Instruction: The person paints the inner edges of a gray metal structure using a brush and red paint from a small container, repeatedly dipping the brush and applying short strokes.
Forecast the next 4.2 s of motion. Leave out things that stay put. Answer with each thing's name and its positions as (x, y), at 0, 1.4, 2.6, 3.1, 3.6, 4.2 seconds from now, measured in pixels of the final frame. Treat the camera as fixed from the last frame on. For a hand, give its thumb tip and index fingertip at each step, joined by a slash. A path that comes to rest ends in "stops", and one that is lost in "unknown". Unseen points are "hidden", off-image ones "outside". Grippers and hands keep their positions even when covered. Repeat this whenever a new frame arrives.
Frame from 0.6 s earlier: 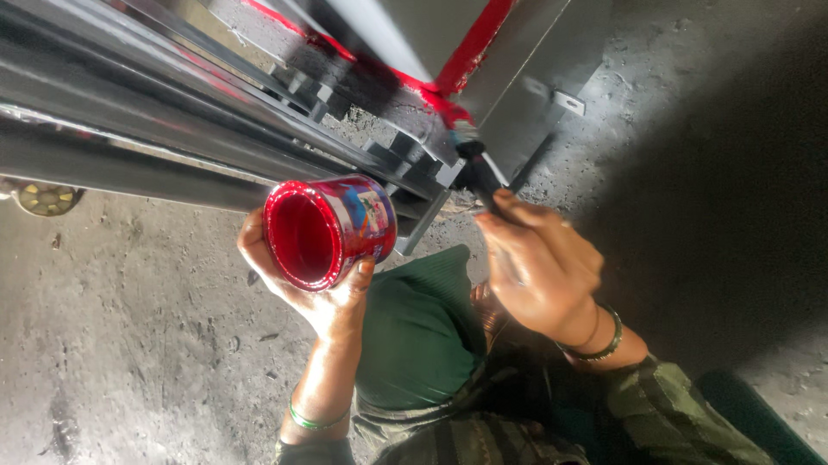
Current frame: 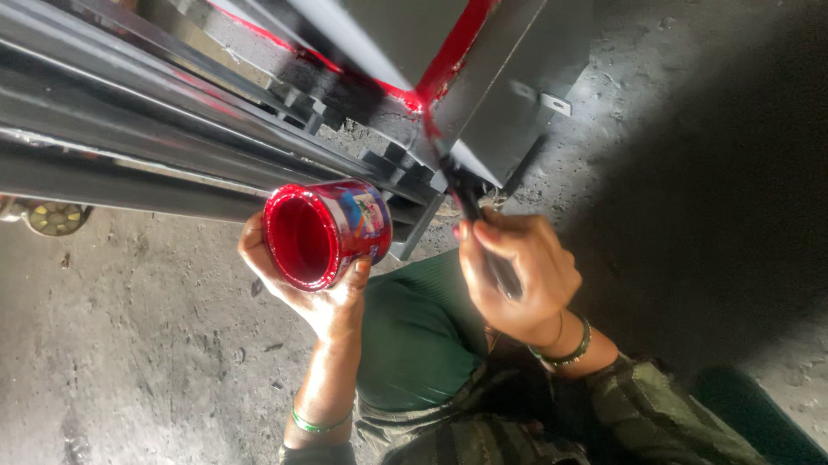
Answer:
black-handled paintbrush: (459, 185) (497, 151) outside outside outside outside
right hand: (466, 225)/(484, 228) (507, 166)/(523, 184) outside outside outside outside

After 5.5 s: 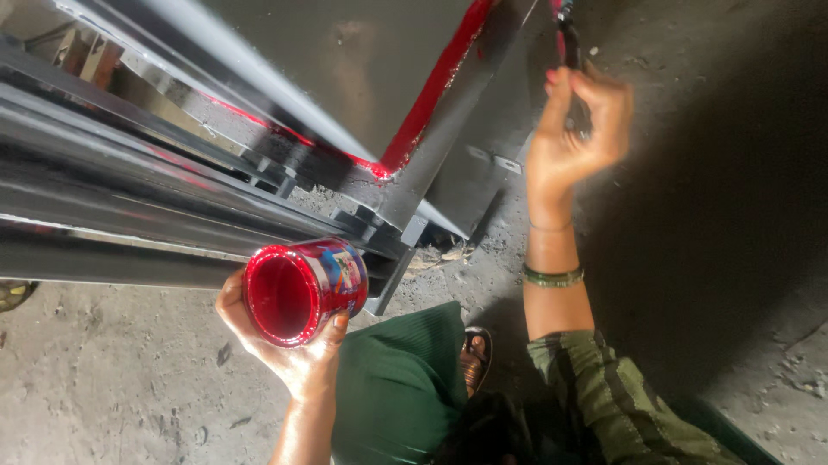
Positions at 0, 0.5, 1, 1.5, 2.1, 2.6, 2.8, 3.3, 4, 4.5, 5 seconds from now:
black-handled paintbrush: (568, 41) (545, 39) (546, 42) (552, 36) (556, 27) (524, 31) (536, 43) (519, 31) (509, 53) (563, 10) (540, 29)
right hand: (558, 67)/(567, 78) (555, 57)/(563, 70) (548, 64)/(557, 75) (551, 62)/(559, 74) (557, 55)/(563, 68) (538, 58)/(541, 73) (534, 72)/(542, 83) (523, 60)/(531, 65) (508, 81)/(517, 90) (565, 34)/(579, 44) (539, 55)/(546, 68)

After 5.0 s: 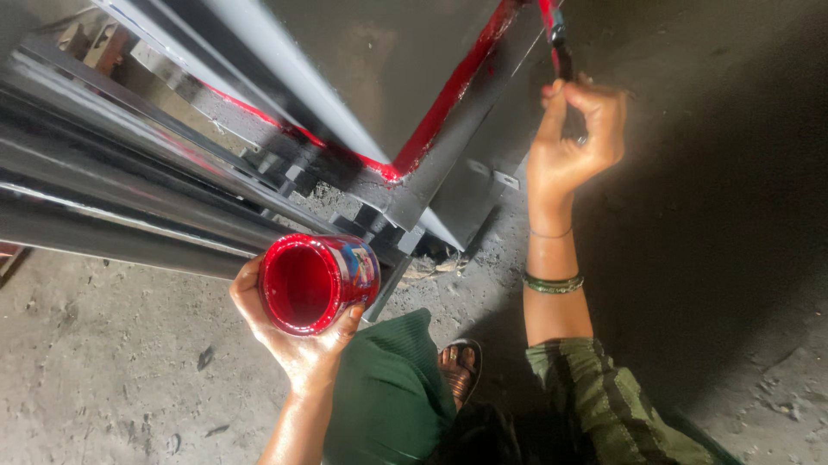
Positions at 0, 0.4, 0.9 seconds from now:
black-handled paintbrush: (560, 57) (568, 62) (604, 58)
right hand: (556, 80)/(563, 92) (568, 82)/(574, 92) (612, 82)/(616, 98)

